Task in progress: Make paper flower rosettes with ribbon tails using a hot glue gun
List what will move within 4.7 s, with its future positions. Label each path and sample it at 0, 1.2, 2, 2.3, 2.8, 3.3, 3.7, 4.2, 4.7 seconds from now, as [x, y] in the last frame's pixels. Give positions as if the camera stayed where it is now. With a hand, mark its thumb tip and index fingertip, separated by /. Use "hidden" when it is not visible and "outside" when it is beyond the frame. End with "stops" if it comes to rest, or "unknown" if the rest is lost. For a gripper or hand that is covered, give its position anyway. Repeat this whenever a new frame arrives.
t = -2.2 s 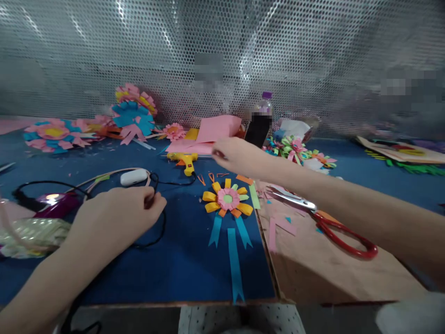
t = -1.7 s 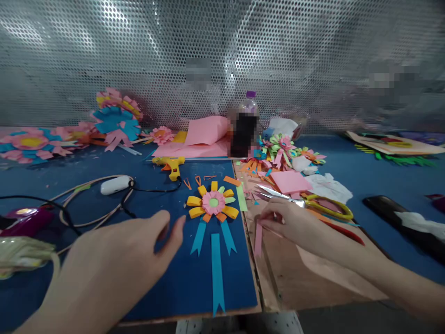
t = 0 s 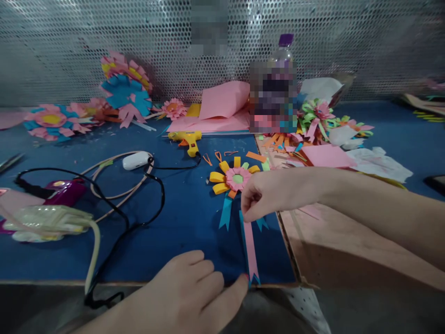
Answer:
left hand: [230, 295]/[248, 281] [224, 300]/[249, 283] [226, 302]/[249, 282] [225, 301]/[249, 283] [225, 303]/[249, 282] [224, 304]/[248, 285] [232, 298]/[251, 277] [246, 293]/[252, 264] [246, 289]/[250, 263]

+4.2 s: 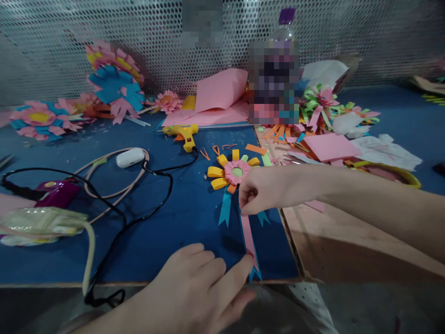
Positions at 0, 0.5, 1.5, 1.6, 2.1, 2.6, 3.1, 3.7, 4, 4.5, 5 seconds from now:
left hand: [248, 290]/[253, 261] [248, 287]/[251, 261] [248, 283]/[247, 259] [248, 283]/[247, 259] [245, 282]/[245, 260] [230, 308]/[254, 284] [236, 301]/[243, 281] [238, 303]/[247, 278] [232, 309]/[241, 284] [236, 307]/[249, 283] [237, 306]/[249, 281]
right hand: [246, 213]/[248, 215] [244, 213]/[249, 214] [247, 212]/[249, 213] [247, 209]/[248, 211] [266, 214]/[253, 212] [270, 243]/[248, 229] [278, 285]/[256, 274] [285, 298]/[273, 291] [281, 279]/[262, 258] [275, 250]/[260, 231] [278, 251]/[262, 237]

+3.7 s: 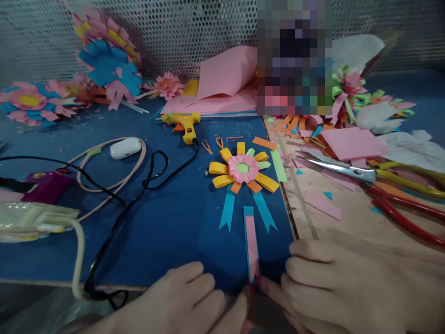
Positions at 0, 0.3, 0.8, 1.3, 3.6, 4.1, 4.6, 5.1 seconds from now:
large scissors with red and yellow handles: [371, 176] [371, 176] [371, 176] [371, 176] [294, 219] [220, 246] [222, 226] [223, 225]
left hand: [238, 315]/[249, 290] [231, 320]/[242, 295] [235, 316]/[251, 294] [236, 315]/[251, 292] [247, 320]/[263, 295] unknown
right hand: [294, 323]/[278, 307] [291, 304]/[269, 273] [283, 263]/[266, 241] [286, 266]/[269, 247] [346, 265]/[330, 232] [260, 265]/[257, 242] [257, 246]/[259, 225] [257, 247]/[258, 224]

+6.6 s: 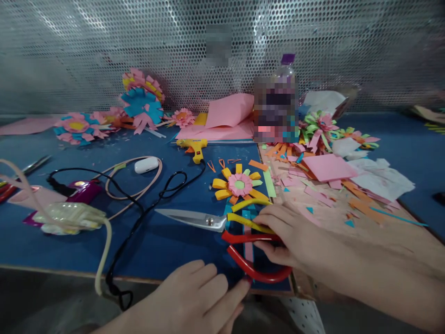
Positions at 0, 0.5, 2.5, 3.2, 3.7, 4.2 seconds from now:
large scissors with red and yellow handles: [223, 225] [227, 218] hidden [347, 203] stops
left hand: [238, 303]/[249, 284] [233, 297]/[245, 296] [250, 281]/[247, 252] [248, 264]/[250, 249] [244, 262]/[246, 252] [244, 269]/[252, 262]

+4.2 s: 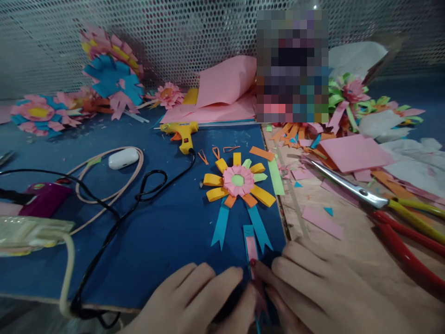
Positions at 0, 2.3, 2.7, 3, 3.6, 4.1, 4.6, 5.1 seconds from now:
pink notched paper strip: [255, 272] [254, 270] [246, 258] [249, 252] [232, 236] [232, 229] stops
long blue notched paper strip: [251, 258] [257, 267] [251, 256] [256, 248] [236, 235] [235, 228] stops
left hand: [242, 305]/[253, 287] [243, 293]/[257, 283] unknown
right hand: [281, 273]/[274, 289] [295, 240]/[270, 236] [275, 230]/[259, 230] [274, 238]/[253, 232] [269, 236]/[261, 235] [272, 238]/[261, 242] [271, 237]/[263, 241] [277, 242]/[264, 240]

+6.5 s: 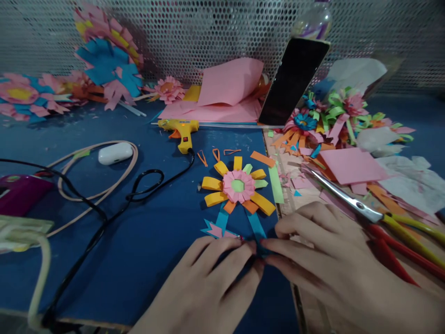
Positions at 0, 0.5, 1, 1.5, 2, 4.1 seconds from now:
long blue notched paper strip: [232, 235] [232, 234] [231, 234] [227, 236] [211, 235] [235, 245]
left hand: [246, 284]/[263, 267] [248, 282]/[263, 265] [250, 281]/[263, 264] [246, 274]/[263, 254] [268, 274]/[295, 276] [222, 268]/[234, 246]
right hand: [278, 249]/[270, 251] [280, 249]/[270, 252] [285, 243]/[279, 250] [282, 240]/[270, 224] [293, 261]/[269, 222] [371, 196]/[343, 180]

